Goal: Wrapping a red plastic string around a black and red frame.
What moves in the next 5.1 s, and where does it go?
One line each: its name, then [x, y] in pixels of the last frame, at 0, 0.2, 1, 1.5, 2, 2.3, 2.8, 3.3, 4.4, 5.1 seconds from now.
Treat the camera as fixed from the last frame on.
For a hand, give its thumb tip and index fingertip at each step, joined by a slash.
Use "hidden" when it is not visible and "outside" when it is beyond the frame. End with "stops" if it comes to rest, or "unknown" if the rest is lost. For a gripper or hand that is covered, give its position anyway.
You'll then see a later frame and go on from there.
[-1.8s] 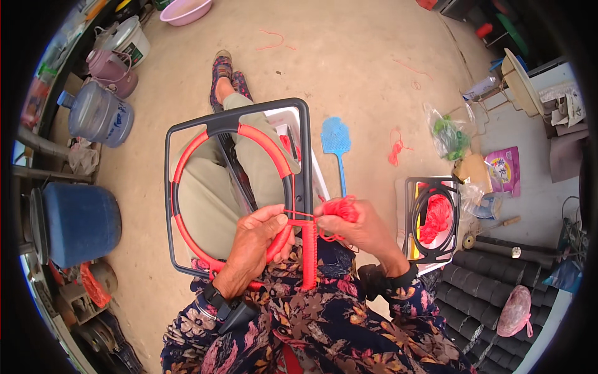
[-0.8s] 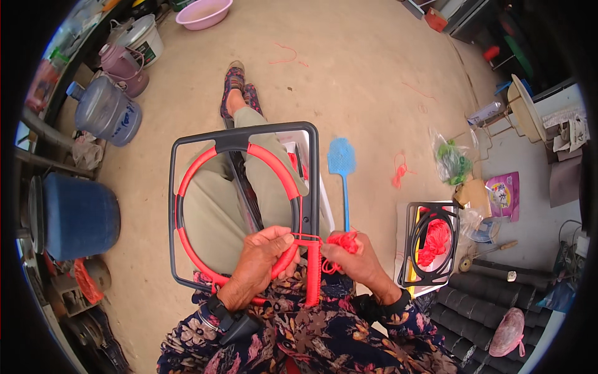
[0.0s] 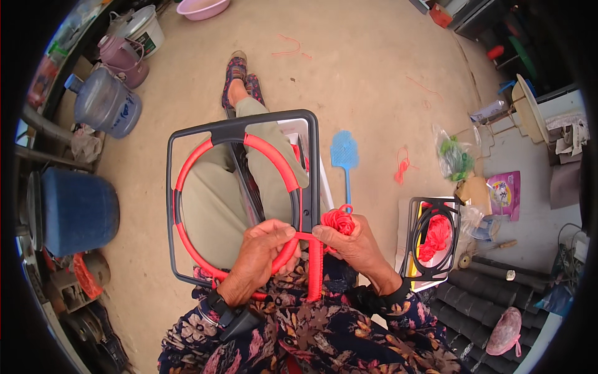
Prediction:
bundle of red plastic string: [338, 223] [339, 231] [346, 247] [351, 233] [363, 221] [337, 215] [339, 221] [385, 205] [286, 192] [272, 220]
right hand: [317, 229]/[324, 237] [320, 233]/[327, 245] [328, 247]/[330, 259] [347, 236]/[337, 229] [365, 224]/[358, 229] [327, 233]/[330, 242] [326, 241]/[330, 247] [388, 200]/[379, 205] [304, 205]/[300, 201] [312, 215]/[293, 216]

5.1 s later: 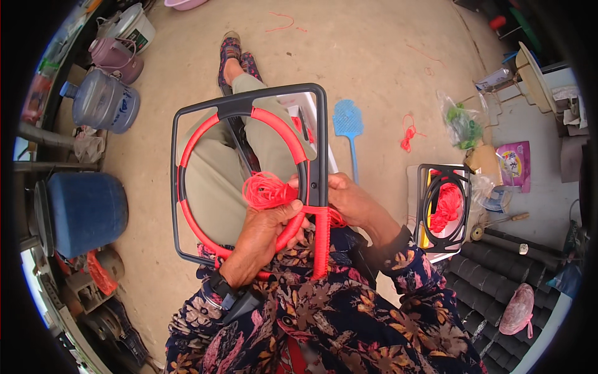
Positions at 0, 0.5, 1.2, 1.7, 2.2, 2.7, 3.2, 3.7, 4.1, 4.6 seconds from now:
bundle of red plastic string: [271, 192] [275, 187] [276, 187] [275, 188] [275, 188] [274, 188] [274, 188] [270, 188] [268, 189] [302, 162]
right hand: [312, 184]/[293, 186] [347, 218]/[343, 214] [402, 137]/[386, 133] [405, 156]/[387, 154] [393, 173]/[392, 164] [417, 159]/[402, 157] [416, 163]/[415, 154] [299, 198]/[299, 161] [275, 192]/[280, 183] [316, 144]/[306, 140]

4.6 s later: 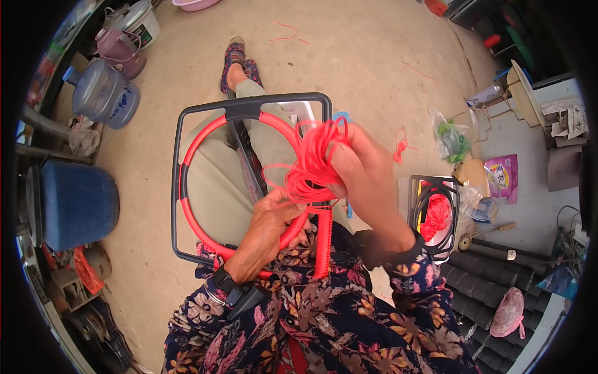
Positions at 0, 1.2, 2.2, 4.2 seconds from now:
bundle of red plastic string: [316, 163] [356, 199] [372, 204] [356, 210]
right hand: [331, 146]/[319, 143] [357, 189]/[356, 183] [370, 192]/[360, 186] [358, 200]/[350, 196]

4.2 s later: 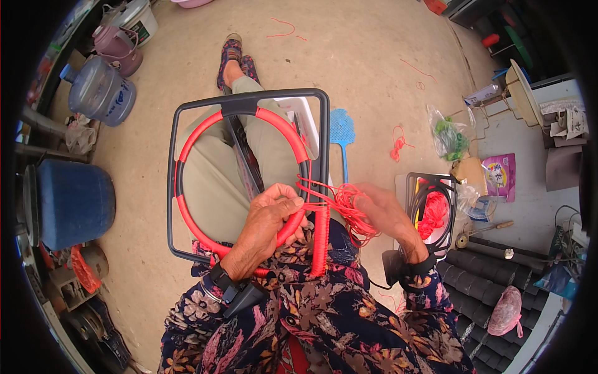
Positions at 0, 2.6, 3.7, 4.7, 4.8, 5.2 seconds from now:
bundle of red plastic string: [353, 208] [358, 214] [406, 182] [373, 189] [402, 177] [394, 192]
right hand: [356, 197]/[347, 193] [362, 186]/[349, 183] [409, 188]/[401, 180] [381, 196]/[376, 182] [393, 195]/[387, 180] [404, 197]/[398, 177]

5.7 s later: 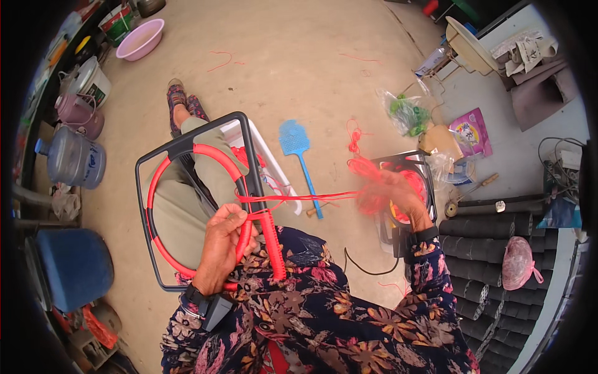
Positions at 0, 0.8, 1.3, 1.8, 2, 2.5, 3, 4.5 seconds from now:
bundle of red plastic string: [372, 184] [404, 189] [296, 190] [329, 191] [297, 182] [289, 188] [290, 192] [294, 188]
left hand: [242, 211]/[242, 213] [244, 210]/[243, 213] [246, 211]/[245, 213] [249, 211]/[252, 201] [248, 212]/[252, 203] [249, 209]/[257, 207] [251, 213]/[259, 220] [268, 216]/[269, 217]
right hand: [374, 188]/[369, 178] [408, 183]/[407, 188] [293, 205]/[295, 211] [319, 189]/[316, 193] [289, 191]/[294, 201] [278, 210]/[281, 218] [282, 212]/[291, 224] [289, 212]/[295, 220]

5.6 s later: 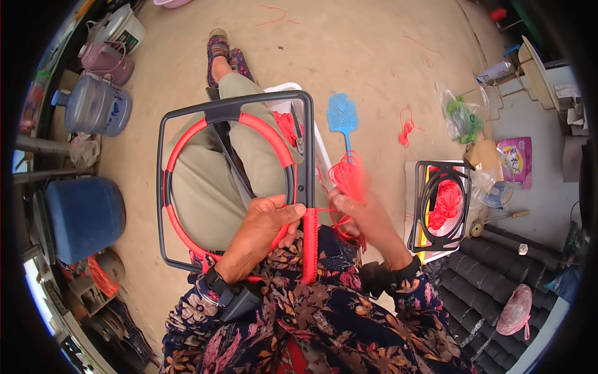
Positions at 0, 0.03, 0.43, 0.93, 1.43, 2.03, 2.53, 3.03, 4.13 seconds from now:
bundle of red plastic string: [349, 185] [353, 185] [320, 156] [273, 183] [273, 174] [270, 173] [255, 170] [302, 137] [368, 151]
left hand: [304, 208]/[306, 215] [304, 207]/[306, 215] [293, 200]/[301, 213] [285, 199]/[296, 206] [285, 200]/[294, 205] [285, 200]/[291, 203] [287, 198]/[289, 201] [287, 198]/[289, 191] [284, 196]/[290, 184]
right hand: [341, 198]/[342, 205] [346, 193]/[346, 198] [333, 168]/[329, 159] [301, 193]/[299, 189] [299, 191]/[291, 178] [302, 183]/[295, 173] [285, 169]/[277, 161] [286, 192]/[278, 187] [389, 153]/[375, 148]

